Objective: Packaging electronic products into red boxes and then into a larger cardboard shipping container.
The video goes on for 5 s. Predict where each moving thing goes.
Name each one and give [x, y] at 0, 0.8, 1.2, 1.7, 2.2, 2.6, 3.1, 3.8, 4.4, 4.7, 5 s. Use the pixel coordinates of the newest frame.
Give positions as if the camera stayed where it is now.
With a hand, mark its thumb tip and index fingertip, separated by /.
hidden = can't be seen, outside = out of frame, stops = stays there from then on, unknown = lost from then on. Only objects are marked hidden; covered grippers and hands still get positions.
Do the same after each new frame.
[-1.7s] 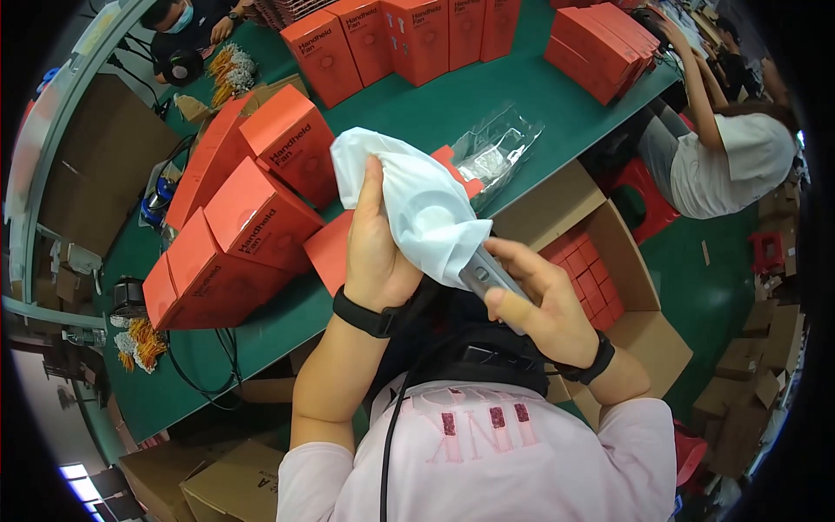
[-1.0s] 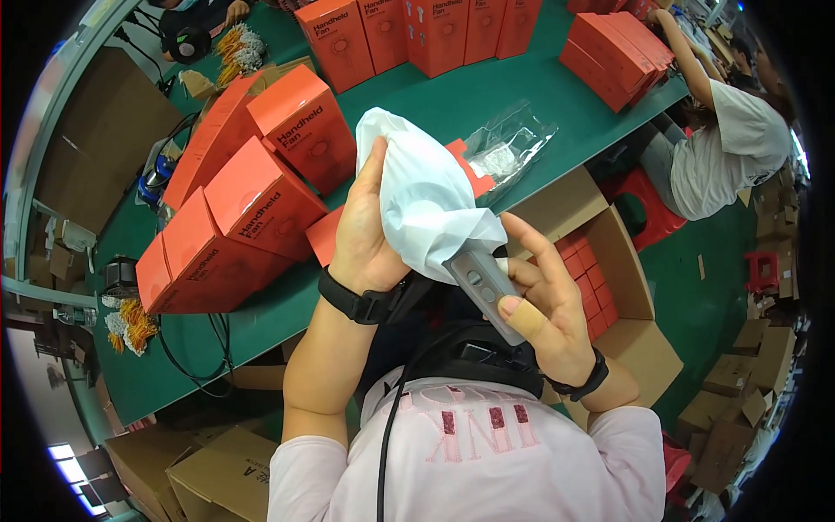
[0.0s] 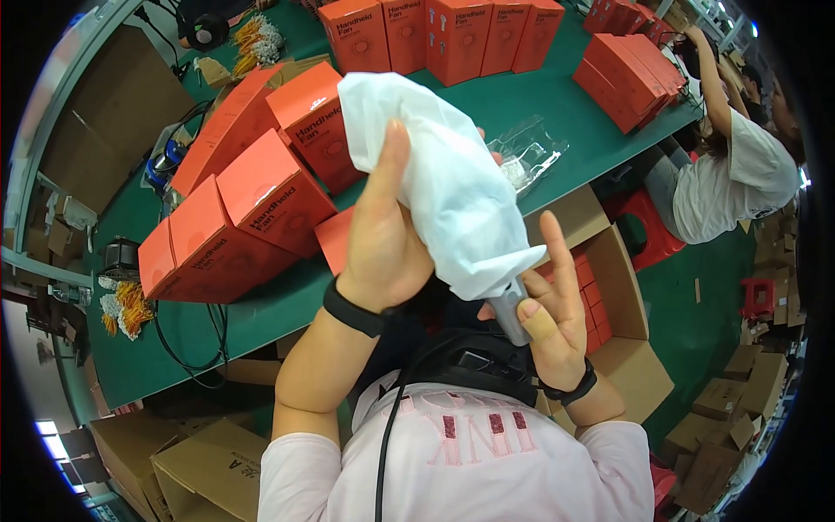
grey handheld fan in white sleeve: [450, 198] [559, 222] [557, 207] [583, 213] [546, 150] [506, 176] [502, 172] [495, 163] [493, 163] [497, 169] [497, 171]
clear plastic tray: [527, 151] [527, 151] [527, 151] [527, 151] [527, 151] [527, 151] [527, 151] [527, 151] [541, 165] [547, 164] [561, 158]
red handheld fan box: [339, 238] [339, 238] [339, 238] [339, 238] [394, 221] [395, 218] [396, 223] [396, 224] [394, 218] [396, 218] [400, 213]
left hand: [377, 126]/[451, 122] [550, 191]/[560, 185] [577, 278]/[585, 247] [606, 265]/[602, 244] [474, 224]/[451, 137] [475, 216]/[475, 152] [490, 226]/[486, 163] [472, 212]/[483, 165] [474, 208]/[474, 146] [481, 211]/[474, 142] [499, 207]/[477, 127]
right hand: [525, 304]/[546, 218] [659, 298]/[686, 284] [583, 282]/[570, 260] [572, 278]/[609, 236] [595, 167]/[572, 128] [545, 167]/[510, 149] [537, 166]/[509, 143] [524, 142]/[528, 140] [499, 145]/[498, 156] [512, 147]/[502, 157] [524, 163]/[500, 155]

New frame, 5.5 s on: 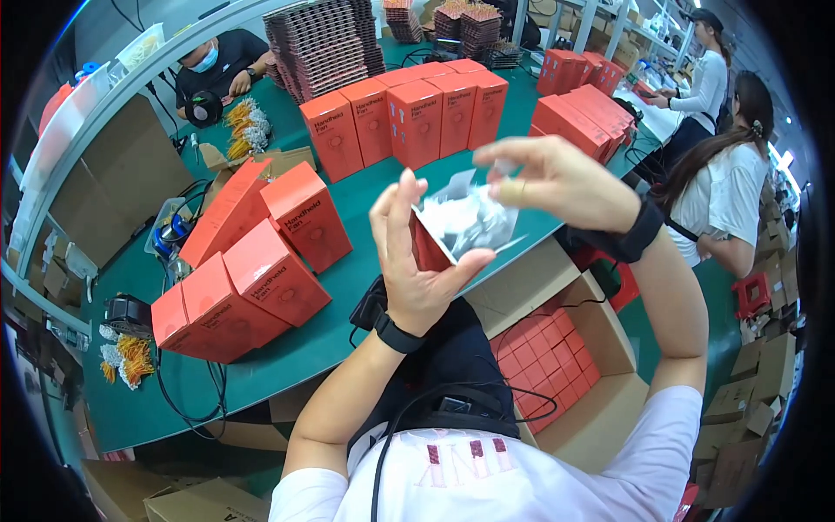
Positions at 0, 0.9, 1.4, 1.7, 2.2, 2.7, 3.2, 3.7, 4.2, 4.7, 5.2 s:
grey handheld fan in white sleeve: [463, 222] [447, 239] hidden hidden hidden hidden hidden hidden hidden hidden hidden
clear plastic tray: [470, 222] [403, 227] hidden hidden hidden hidden hidden hidden hidden hidden hidden
red handheld fan box: [437, 245] [427, 260] [440, 254] [439, 255] [442, 256] [441, 247] [420, 292] [383, 133] stops
red handheld fan box: [308, 215] [308, 215] [308, 215] [308, 215] [308, 215] [308, 215] [308, 215] [308, 215] [308, 215] [441, 208] [443, 258]
left hand: [494, 257]/[411, 177] [438, 283]/[437, 211] [454, 271]/[449, 231] [470, 295]/[431, 218] [474, 295]/[431, 214] [459, 284]/[420, 211] [433, 265]/[458, 246] [389, 315]/[403, 307] [397, 323]/[410, 313] [440, 303]/[394, 259] [471, 298]/[404, 222]
right hand: [490, 202]/[480, 184] [480, 289]/[456, 278] [458, 247]/[469, 202] [461, 245]/[452, 210] [470, 241]/[452, 212] [494, 268]/[493, 180] [459, 319]/[410, 223] [378, 142]/[418, 96] [326, 204]/[293, 137] [499, 193]/[475, 192] [503, 245]/[503, 209]

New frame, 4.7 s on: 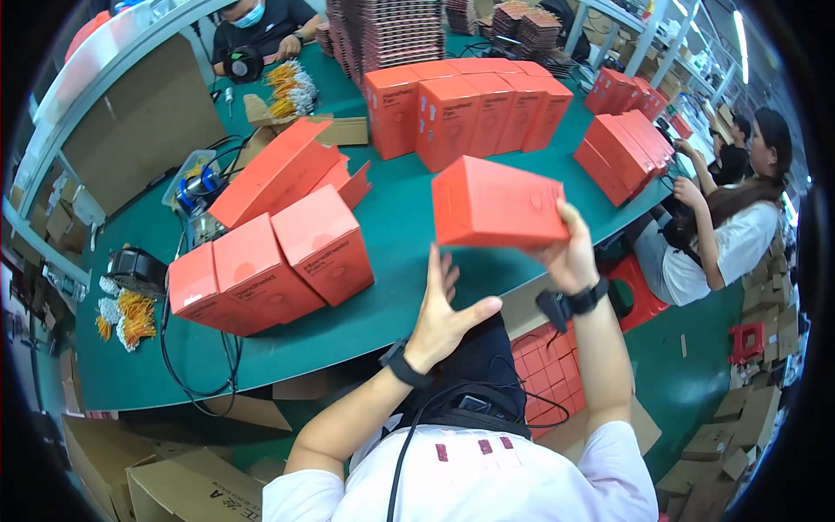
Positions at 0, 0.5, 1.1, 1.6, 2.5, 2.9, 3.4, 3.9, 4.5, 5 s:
red handheld fan box: [498, 205] [506, 256] [493, 261] [487, 254] [474, 260] [510, 248] [501, 259] [461, 258] [448, 261] [445, 253]
grey handheld fan in white sleeve: hidden hidden hidden hidden [477, 258] [517, 246] hidden hidden [506, 241] [514, 237]
clear plastic tray: hidden hidden hidden hidden [491, 263] [539, 243] [573, 270] [527, 254] [527, 243] [532, 244]
left hand: [492, 301]/[443, 249] [525, 299]/[476, 214] [504, 304]/[474, 222] [497, 288]/[470, 192] [493, 309]/[453, 257] [529, 294]/[510, 235] [515, 298]/[550, 256] [484, 290]/[517, 244] [483, 278]/[484, 227] [500, 268]/[501, 223]
right hand: [558, 201]/[532, 195] [573, 253]/[579, 219] [520, 247]/[536, 242] [518, 258]/[511, 250] [512, 278]/[521, 242] [524, 279]/[539, 254] [543, 253]/[534, 271] [500, 254]/[499, 274] [543, 218]/[548, 221] [541, 219]/[545, 220]

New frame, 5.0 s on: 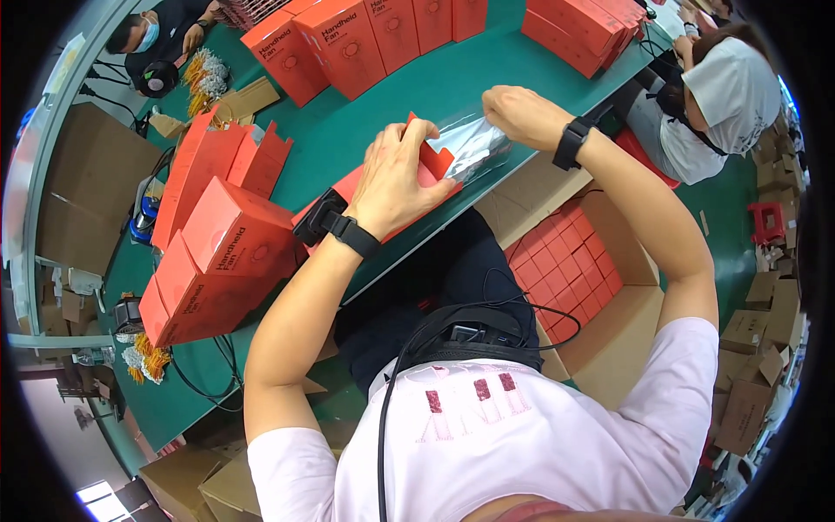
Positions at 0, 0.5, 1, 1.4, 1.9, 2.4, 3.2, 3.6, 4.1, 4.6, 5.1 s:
red handheld fan box: [378, 187] [368, 195] [369, 195] [373, 194] [371, 191] [376, 187] [305, 247] stops
grey handheld fan in white sleeve: [463, 141] [440, 129] [466, 152] [478, 147] [460, 110] [509, 67] [418, 215] [416, 211] [399, 237] [410, 235] [434, 203]
left hand: [448, 184]/[432, 133] [452, 185]/[423, 121] [451, 184]/[420, 129] [456, 184]/[424, 124] [451, 172]/[418, 114] [462, 171]/[426, 102] [316, 242]/[339, 211] [303, 241]/[352, 223] [282, 269]/[324, 210] [308, 203]/[347, 173] [268, 194]/[337, 155]
right hand: [490, 112]/[496, 113] [443, 76]/[446, 74] [458, 125]/[492, 96] [509, 162]/[510, 124] [466, 76]/[468, 74] [546, 30]/[541, 34] [526, 151]/[513, 137] [525, 159]/[531, 133] [523, 204]/[485, 186] [489, 276]/[474, 209] [518, 272]/[525, 203]

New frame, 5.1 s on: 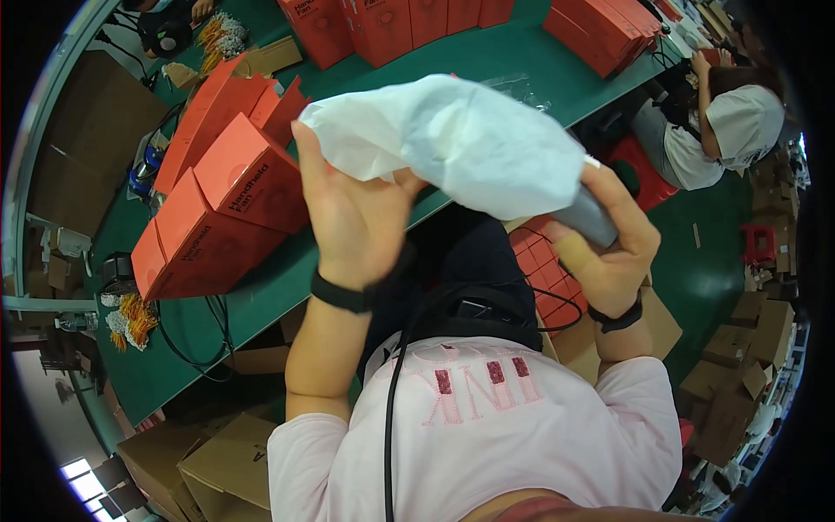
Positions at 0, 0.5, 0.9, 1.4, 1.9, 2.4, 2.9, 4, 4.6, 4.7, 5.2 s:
red handheld fan box: [336, 183] [336, 183] [336, 183] [336, 183] [336, 183] [336, 183] [336, 183] [383, 167] [380, 166] stops
grey handheld fan in white sleeve: [476, 150] [433, 167] [429, 167] [429, 168] [424, 152] [471, 139] [506, 157] [484, 108] [497, 107] [491, 108] [483, 111]
clear plastic tray: [515, 90] [515, 90] [515, 90] [515, 90] [515, 90] [515, 90] [515, 90] [515, 90] [515, 90] [515, 90] [509, 107]
left hand: [300, 129]/[375, 100] [382, 97]/[418, 98] [379, 91]/[414, 95] [375, 85]/[424, 91] [376, 100]/[401, 93] [514, 139]/[517, 117] [501, 104]/[513, 108] [458, 141]/[434, 60] [469, 140]/[455, 115] [470, 139]/[452, 114] [471, 153]/[454, 105]
right hand: [549, 227]/[562, 158] [477, 221]/[454, 201] [469, 231]/[449, 201] [468, 240]/[449, 202] [496, 240]/[514, 162] [529, 170]/[547, 104] [601, 183]/[572, 163] [540, 104]/[497, 82] [525, 74]/[527, 57] [514, 89]/[527, 84] [489, 96]/[489, 111]

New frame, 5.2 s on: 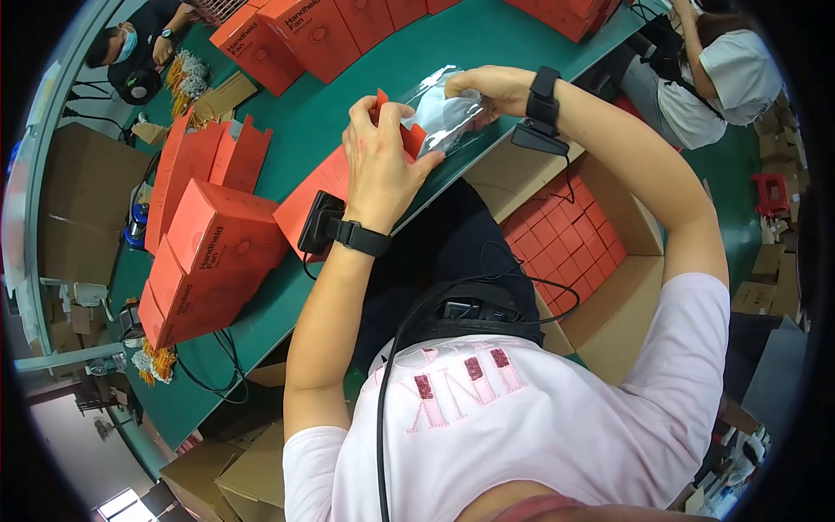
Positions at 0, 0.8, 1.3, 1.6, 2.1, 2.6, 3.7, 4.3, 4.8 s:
red handheld fan box: [339, 185] [351, 176] [331, 179] [330, 142] [350, 134] [358, 133] [347, 129] [368, 187] [299, 122]
grey handheld fan in white sleeve: [441, 111] [441, 195] [347, 196] [306, 150] [332, 96] hidden hidden hidden hidden
clear plastic tray: [446, 115] [287, 231] [212, 278] [147, 276] [191, 196] [187, 209] hidden hidden hidden
left hand: [435, 158]/[407, 113] [474, 249]/[434, 240] [456, 226]/[374, 233] [388, 160]/[241, 153] [363, 156]/[272, 89] [343, 137]/[307, 87] [390, 159]/[292, 102] [295, 156]/[343, 126] [324, 218]/[377, 204]
right hand: [446, 93]/[452, 107] [476, 194]/[446, 92] [409, 179]/[334, 98] [403, 136]/[364, 109] [400, 114]/[343, 85] [417, 117]/[378, 87] [346, 104]/[332, 72] [483, 243]/outside [288, 138]/[244, 67]

